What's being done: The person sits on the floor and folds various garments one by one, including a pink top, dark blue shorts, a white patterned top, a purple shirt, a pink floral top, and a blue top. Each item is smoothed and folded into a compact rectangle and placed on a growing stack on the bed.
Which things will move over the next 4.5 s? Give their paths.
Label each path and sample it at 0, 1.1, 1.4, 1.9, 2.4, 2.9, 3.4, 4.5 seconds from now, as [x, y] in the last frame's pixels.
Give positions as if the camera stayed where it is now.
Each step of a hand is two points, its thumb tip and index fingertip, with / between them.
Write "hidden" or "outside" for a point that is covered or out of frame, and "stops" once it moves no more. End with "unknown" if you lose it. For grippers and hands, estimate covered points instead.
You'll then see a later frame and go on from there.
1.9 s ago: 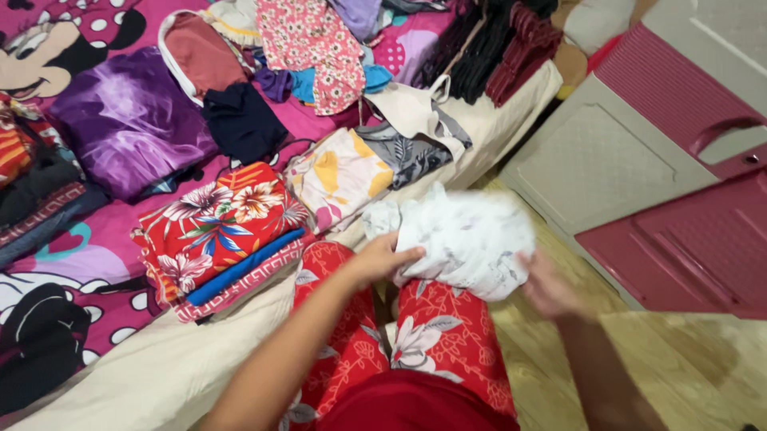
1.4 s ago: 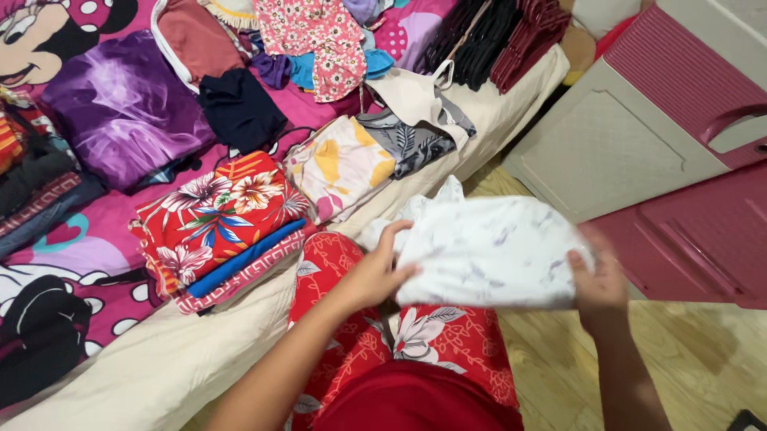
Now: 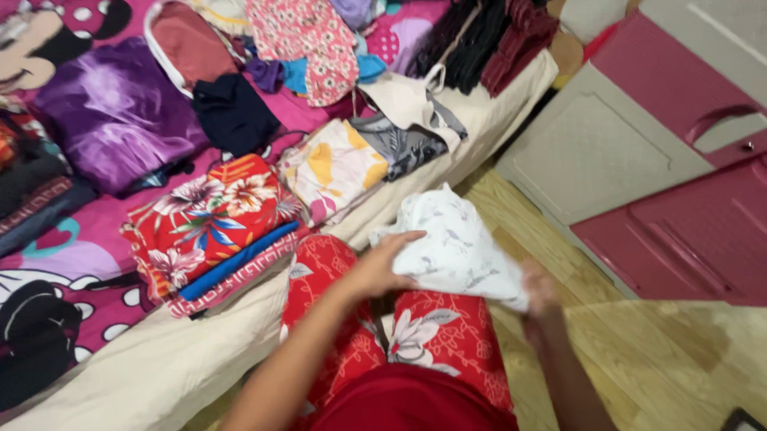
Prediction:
white patterned top: [455, 249] [511, 238] [480, 240] [445, 235] [437, 246] [438, 255] [439, 234] [436, 239]
left hand: [414, 288]/[421, 235] [544, 305]/[529, 254] [399, 209]/[431, 208] [420, 205]/[415, 192] [465, 230]/[461, 211] [487, 206]/[488, 186] [450, 138]/[441, 139] [385, 218]/[381, 216]
right hand: [532, 276]/[527, 269] [593, 263]/[559, 236] [514, 258]/[499, 231] [424, 284]/[417, 262] [426, 287]/[425, 260] [426, 292]/[421, 268] [429, 292]/[423, 271] [436, 285]/[439, 245]

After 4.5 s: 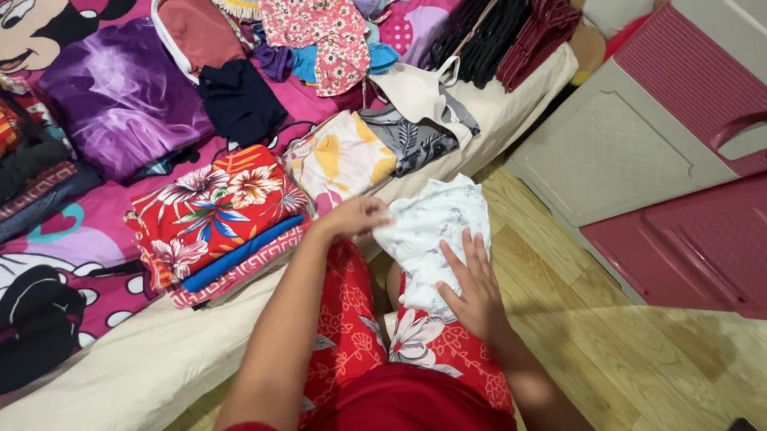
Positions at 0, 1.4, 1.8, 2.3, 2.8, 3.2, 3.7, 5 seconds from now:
white patterned top: [437, 237] [434, 232] [438, 230] [438, 232] [439, 228] [460, 238] [444, 249] [419, 205]
left hand: [386, 213]/[382, 210] [371, 150]/[375, 160] [382, 193]/[391, 211] [362, 189]/[372, 199] [387, 179]/[387, 187] [457, 194]/[454, 177] [405, 167]/[405, 180] [368, 185]/[380, 175]
right hand: [436, 284]/[441, 244] [444, 305]/[432, 284] [411, 313]/[415, 270] [450, 298]/[441, 292] [430, 278]/[434, 234] [424, 276]/[429, 244] [462, 268]/[460, 260] [483, 212]/[462, 200]

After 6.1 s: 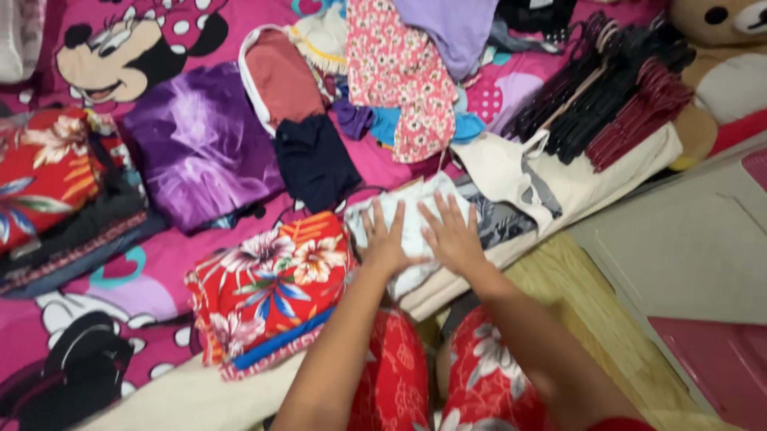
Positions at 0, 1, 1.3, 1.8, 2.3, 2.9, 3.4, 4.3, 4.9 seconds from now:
white patterned top: [411, 227] [421, 218] [394, 233] outside stops
lavender Minnie Mouse shirt: [449, 26] outside [399, 93] [457, 234] [436, 244] [472, 262] [485, 298] [522, 342] [526, 339]
left hand: [432, 264]/[402, 198] [435, 275]/[395, 210] [440, 265]/[400, 205] [520, 284]/[509, 256] [511, 337]/[508, 290] [453, 269]/[461, 268] [581, 414]/[583, 341] [474, 290]/[487, 279] [494, 304]/[508, 303]
right hand: [423, 234]/[420, 204] [471, 55]/[462, 59] [436, 198]/[424, 197] [606, 258]/[589, 220] [509, 298]/[497, 300] [596, 301]/[583, 295] [544, 318]/[542, 281] [603, 399]/[614, 335] [551, 364]/[565, 321]

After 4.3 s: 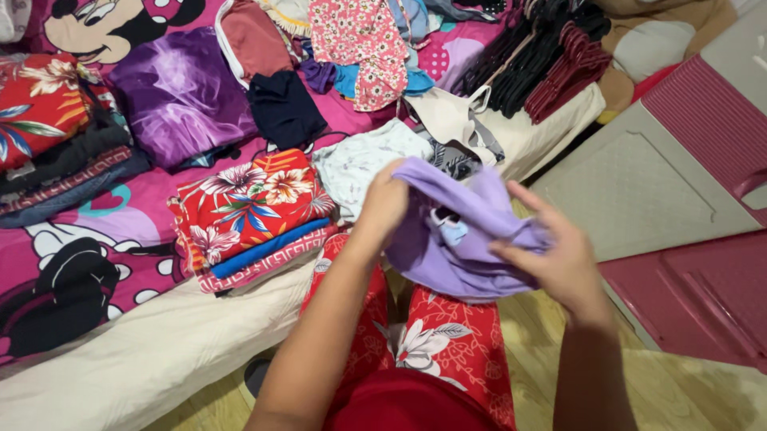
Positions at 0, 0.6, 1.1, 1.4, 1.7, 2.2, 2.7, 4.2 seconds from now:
lavender Minnie Mouse shirt: [461, 233] [468, 239] [469, 247] [464, 233] [461, 234] [469, 225] [513, 239] [447, 221]
left hand: [416, 175]/[427, 171] [431, 186]/[444, 191] [417, 212]/[427, 209] [451, 227]/[478, 211] [454, 225]/[478, 215] [428, 220]/[437, 199] [490, 231]/[494, 226] [490, 250]/[484, 230]
right hand: [512, 245]/[516, 197] [484, 249]/[494, 215] [511, 243]/[516, 206] [497, 229]/[521, 195] [467, 242]/[457, 234] [532, 216]/[533, 196] [533, 215]/[520, 208] [476, 226]/[486, 219]

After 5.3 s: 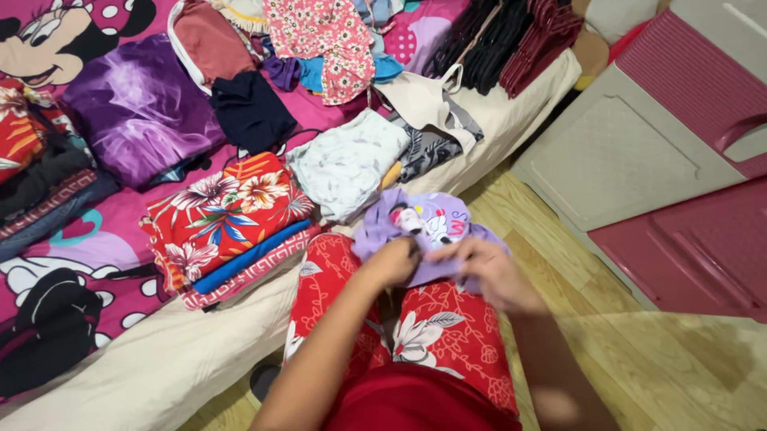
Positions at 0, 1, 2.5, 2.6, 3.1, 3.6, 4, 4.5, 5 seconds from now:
lavender Minnie Mouse shirt: [429, 233] [429, 248] [404, 223] [387, 213] [387, 201] [437, 177] [458, 150] [493, 117] [472, 174]
left hand: [415, 249]/[414, 251] [416, 203]/[440, 204] [287, 155]/[288, 130] [263, 129]/[256, 103] [469, 226]/[457, 191] [390, 120]/[407, 80] [307, 64]/[308, 50] [346, 61]/[364, 55] [330, 123]/[359, 92]
right hand: [460, 270]/[463, 269] [401, 336]/[403, 332] [540, 225]/[545, 232] [536, 225]/[537, 234] [479, 205]/[480, 189] [506, 180]/[501, 157] [610, 135]/[595, 128] [696, 94]/[712, 67] [639, 167]/[636, 160]

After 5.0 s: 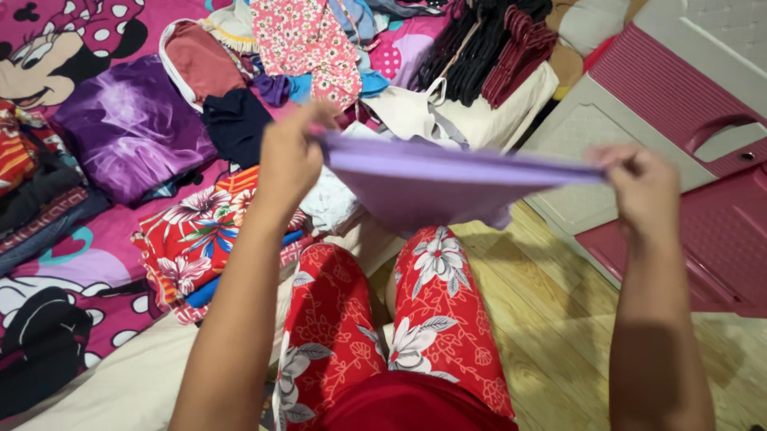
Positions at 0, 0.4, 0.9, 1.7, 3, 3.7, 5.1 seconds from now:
lavender Minnie Mouse shirt: [449, 182] [410, 268] [411, 274] [430, 251] [465, 147] [453, 298] [464, 170]
left hand: [310, 137]/[337, 106] [336, 293]/[365, 272] [378, 221]/[364, 221] [324, 178]/[325, 175] [362, 162]/[357, 147] [416, 212]/[428, 235] [387, 99]/[399, 113]
right hand: [606, 171]/[603, 164] [537, 297]/[526, 298] [469, 264]/[454, 268] [539, 216]/[541, 197] [603, 114]/[604, 96] [508, 234]/[499, 234] [549, 125]/[526, 110]

